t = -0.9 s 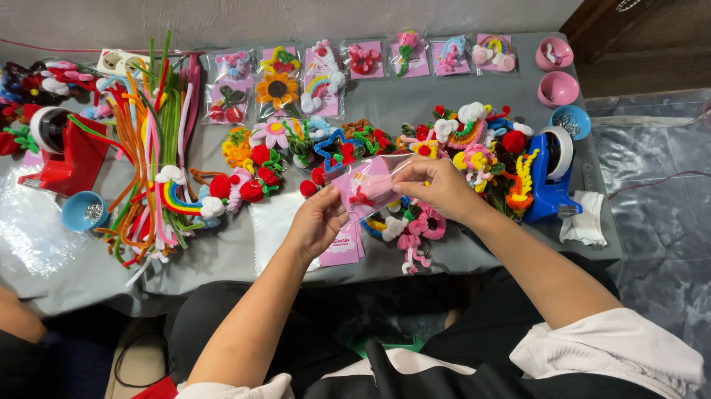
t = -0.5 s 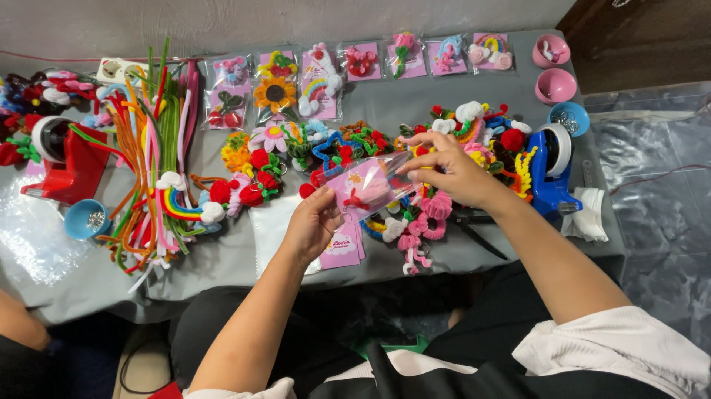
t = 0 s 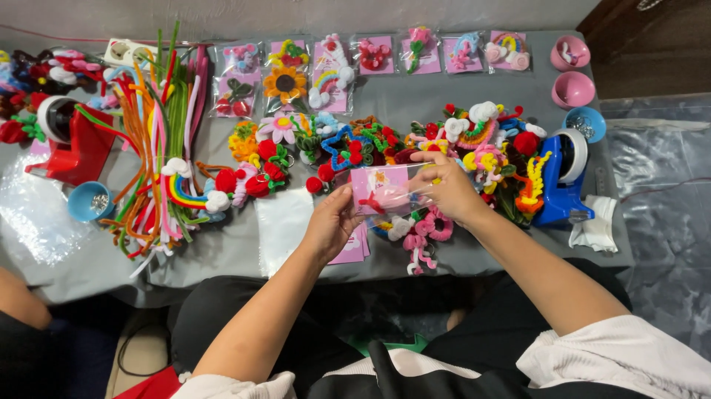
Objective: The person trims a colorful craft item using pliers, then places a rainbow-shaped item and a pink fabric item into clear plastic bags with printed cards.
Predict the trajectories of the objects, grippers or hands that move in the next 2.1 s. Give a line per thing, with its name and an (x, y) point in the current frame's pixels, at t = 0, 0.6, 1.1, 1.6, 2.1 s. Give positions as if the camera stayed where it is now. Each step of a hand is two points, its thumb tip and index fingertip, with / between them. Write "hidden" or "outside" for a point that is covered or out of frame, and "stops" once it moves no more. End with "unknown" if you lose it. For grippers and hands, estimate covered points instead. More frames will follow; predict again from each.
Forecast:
clear plastic bag with pink card and craft item: (384, 190) (385, 203) (385, 198) (388, 208) (380, 197)
left hand: (349, 189)/(360, 182) (357, 197)/(365, 196) (354, 194)/(364, 191) (359, 195)/(373, 194) (352, 185)/(367, 184)
right hand: (404, 189)/(407, 189) (400, 219)/(395, 189) (402, 203)/(408, 178) (414, 201)/(412, 201) (409, 195)/(404, 195)

